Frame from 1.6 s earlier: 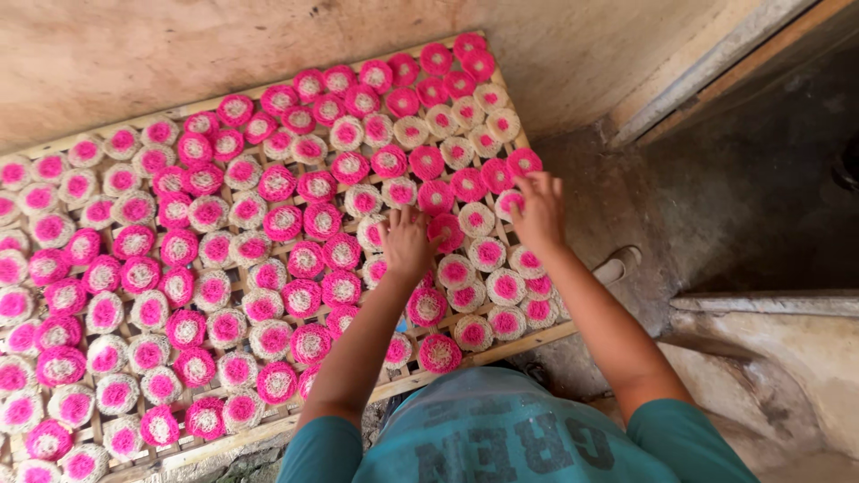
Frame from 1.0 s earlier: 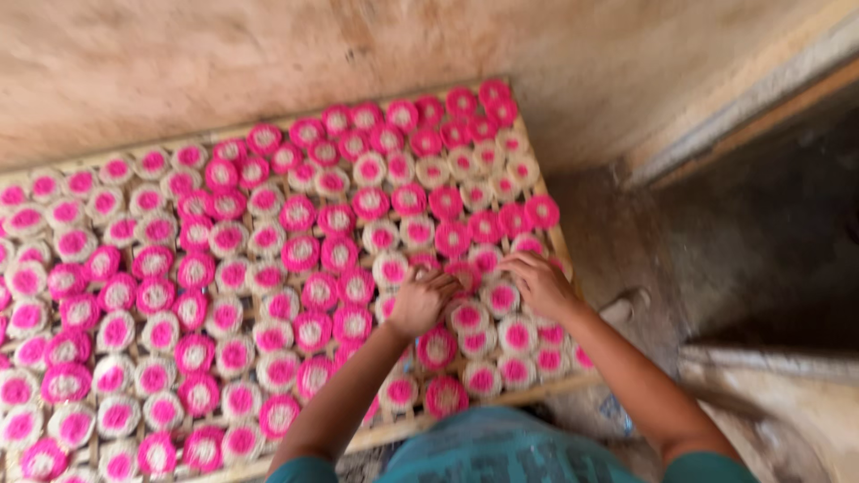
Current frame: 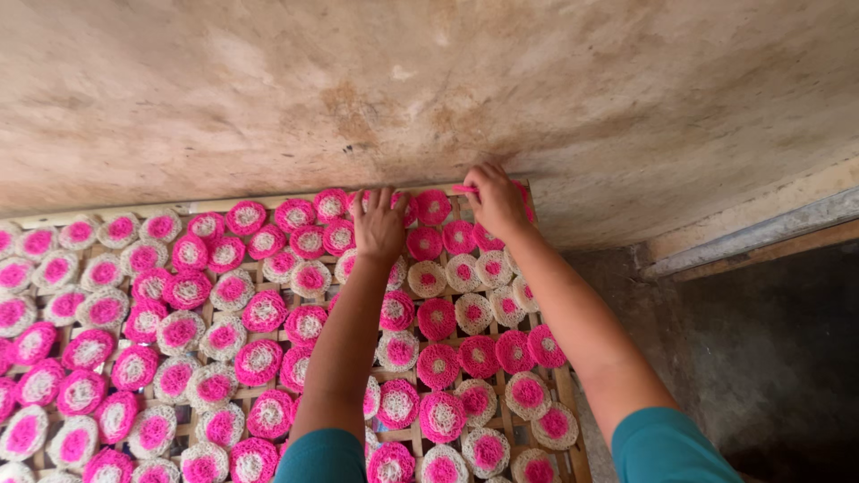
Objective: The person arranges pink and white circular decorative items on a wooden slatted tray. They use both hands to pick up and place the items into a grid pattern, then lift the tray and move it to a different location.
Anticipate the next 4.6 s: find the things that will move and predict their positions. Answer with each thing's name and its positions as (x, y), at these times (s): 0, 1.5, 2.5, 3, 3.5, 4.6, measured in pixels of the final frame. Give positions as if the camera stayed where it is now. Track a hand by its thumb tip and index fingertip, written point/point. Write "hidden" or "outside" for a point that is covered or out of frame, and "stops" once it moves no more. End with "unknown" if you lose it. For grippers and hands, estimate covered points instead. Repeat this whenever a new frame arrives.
pink round cracker: hidden (526, 209) (518, 226) (518, 226) (518, 226) hidden
pink round cracker: (425, 243) (432, 239) hidden hidden (412, 228) (412, 228)
white cracker with pink center: (528, 259) (528, 259) (519, 255) (514, 252) (500, 229) (498, 234)
white cracker with pink center: (427, 279) (427, 279) (427, 279) (427, 279) (431, 275) (408, 267)
left hand: (397, 216)/(405, 189) (429, 245)/(420, 222) (448, 252)/(475, 233) (446, 221)/(445, 222) (447, 299)/(441, 255) (411, 287)/(421, 270)
right hand: (464, 189)/(465, 184) (523, 212)/(526, 208) (492, 267)/(499, 248) (480, 292)/(484, 282) (498, 248)/(509, 224) (463, 279)/(463, 266)

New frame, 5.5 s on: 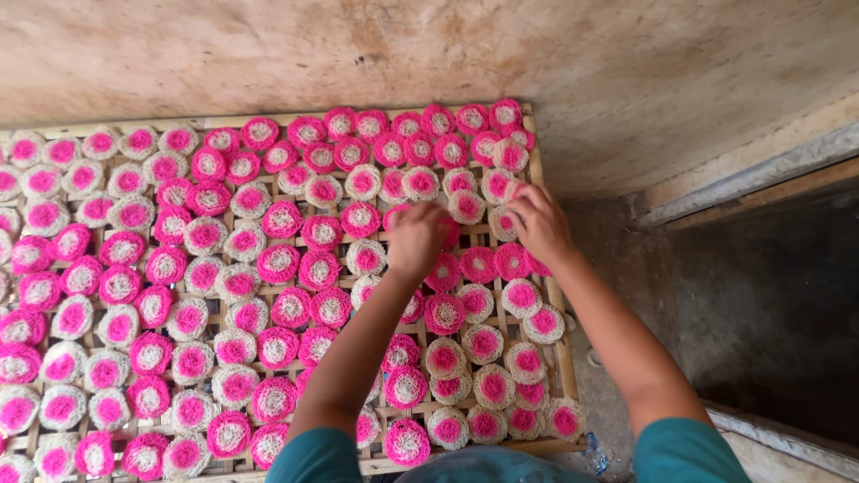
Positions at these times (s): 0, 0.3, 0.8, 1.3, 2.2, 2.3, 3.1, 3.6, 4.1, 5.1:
wooden slatted tray: (242, 298) (242, 298) (242, 298) (242, 298) (242, 298) (242, 298) (242, 298) (242, 298) (242, 298) (287, 280)
white cracker with pink center: (505, 223) (510, 204) (498, 209) (498, 209) (498, 209) (498, 209) hidden hidden hidden hidden
pink round cracker: (444, 232) (442, 223) (420, 212) (420, 212) (420, 212) (420, 212) (420, 212) hidden hidden hidden
pink round cracker: (442, 271) (442, 271) (439, 264) (431, 254) (421, 249) (421, 249) (421, 249) (421, 249) hidden hidden
pink round cracker: (479, 264) (479, 264) (472, 258) (457, 236) (457, 236) (457, 236) (457, 236) (457, 236) hidden hidden
pink round cracker: (513, 260) (513, 260) (506, 256) (500, 252) (486, 249) (486, 249) (486, 249) (486, 249) hidden hidden
pink round cracker: (540, 263) (540, 263) (540, 263) (540, 263) (511, 235) (501, 243) (494, 281) (494, 281) hidden hidden
left hand: (448, 226)/(444, 211) (443, 230)/(424, 213) (441, 256)/(427, 235) (446, 278)/(437, 257) (395, 345)/(373, 313) (369, 357)/(343, 328) (418, 454)/(423, 401) (427, 449)/(432, 391) (114, 478)/outside outside
right hand: (499, 213)/(507, 204) (504, 211)/(504, 205) (475, 261)/(473, 235) (479, 268)/(493, 235) (514, 243)/(516, 238) (502, 257)/(502, 253) (428, 372)/(420, 336) (468, 403)/(492, 361) (315, 352)/(307, 308) outside

